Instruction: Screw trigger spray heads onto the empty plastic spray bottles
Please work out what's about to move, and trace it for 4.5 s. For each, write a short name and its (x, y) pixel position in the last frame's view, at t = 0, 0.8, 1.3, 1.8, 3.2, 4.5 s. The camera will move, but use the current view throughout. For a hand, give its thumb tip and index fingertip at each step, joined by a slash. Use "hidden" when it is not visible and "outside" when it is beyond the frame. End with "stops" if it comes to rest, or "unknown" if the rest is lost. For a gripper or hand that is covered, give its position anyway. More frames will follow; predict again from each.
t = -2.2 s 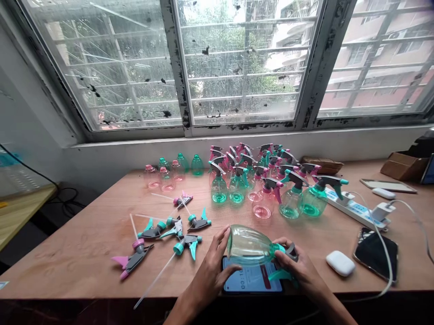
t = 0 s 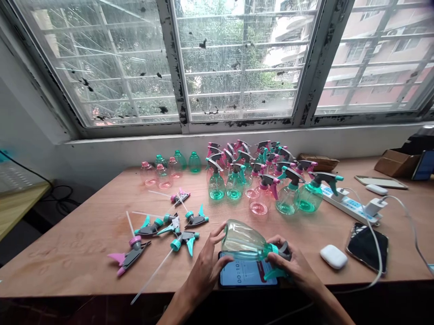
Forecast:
teal and grey trigger spray head: (280, 255) (280, 253) (280, 256) (286, 263) (282, 253) (282, 253)
left hand: (232, 258)/(229, 235) (235, 260)/(230, 231) (233, 267)/(220, 227) (227, 264)/(222, 228) (231, 256)/(229, 233) (229, 256)/(228, 236)
right hand: (270, 253)/(268, 248) (270, 252)/(269, 246) (266, 259)/(266, 248) (270, 266)/(270, 254) (271, 251)/(270, 248) (270, 253)/(270, 252)

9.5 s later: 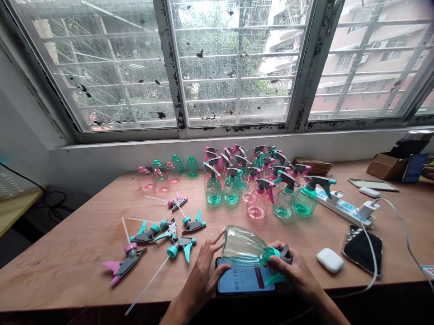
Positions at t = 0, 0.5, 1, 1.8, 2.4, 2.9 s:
green clear plastic bottle: (243, 246) (243, 246) (243, 246) (247, 250) (243, 263) (234, 238)
teal and grey trigger spray head: (281, 259) (281, 259) (280, 260) (282, 265) (290, 277) (272, 256)
left hand: (230, 265)/(228, 241) (227, 263)/(227, 241) (224, 260)/(228, 242) (227, 268)/(230, 248) (226, 281)/(226, 261) (221, 280)/(223, 267)
right hand: (270, 257)/(268, 256) (269, 260)/(268, 257) (270, 260)/(269, 258) (273, 253)/(274, 270) (276, 262)/(280, 294) (261, 242)/(266, 270)

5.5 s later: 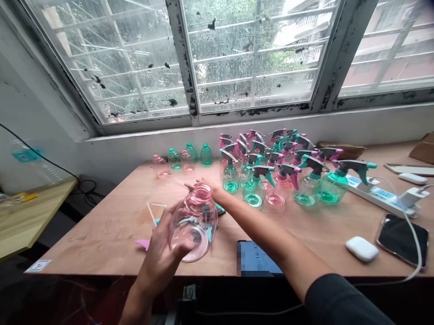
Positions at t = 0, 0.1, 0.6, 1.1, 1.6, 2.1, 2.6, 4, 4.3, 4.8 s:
pink clear plastic bottle: (194, 226) (192, 226) (220, 236) (235, 245) (250, 222) (255, 228) stops
pink and grey trigger spray head: hidden hidden (301, 187) (322, 232) (295, 228) (295, 233) (296, 237) stops
left hand: (188, 235)/(186, 197) (177, 231)/(185, 205) (216, 239)/(214, 218) (239, 253)/(231, 224) (256, 239)/(235, 206) (256, 246)/(236, 209) (254, 245)/(236, 212) (246, 237)/(238, 216) (247, 239)/(240, 219) (250, 243)/(239, 217)
right hand: (194, 195)/(191, 189) (195, 192)/(192, 186) (274, 182)/(269, 175) (320, 225)/(311, 219) (295, 221)/(289, 225) (294, 229)/(286, 225) (285, 242)/(283, 230) stops

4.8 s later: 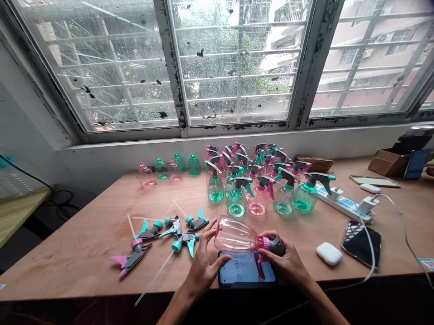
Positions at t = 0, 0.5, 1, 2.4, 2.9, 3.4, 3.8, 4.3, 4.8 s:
left hand: (228, 254)/(219, 228) (230, 257)/(219, 221) (235, 262)/(218, 219) (234, 261)/(217, 220) (233, 260)/(220, 221) (230, 255)/(219, 222) (231, 261)/(218, 222) (229, 258)/(219, 223) (230, 258)/(215, 221)

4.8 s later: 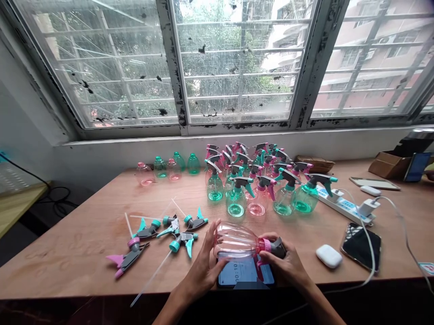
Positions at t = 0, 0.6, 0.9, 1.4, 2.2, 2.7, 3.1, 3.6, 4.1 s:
left hand: (229, 259)/(215, 221) (232, 269)/(213, 220) (231, 263)/(218, 222) (230, 262)/(217, 223) (233, 264)/(218, 220) (230, 258)/(217, 221) (232, 265)/(215, 220) (230, 260)/(214, 221) (230, 261)/(214, 222)

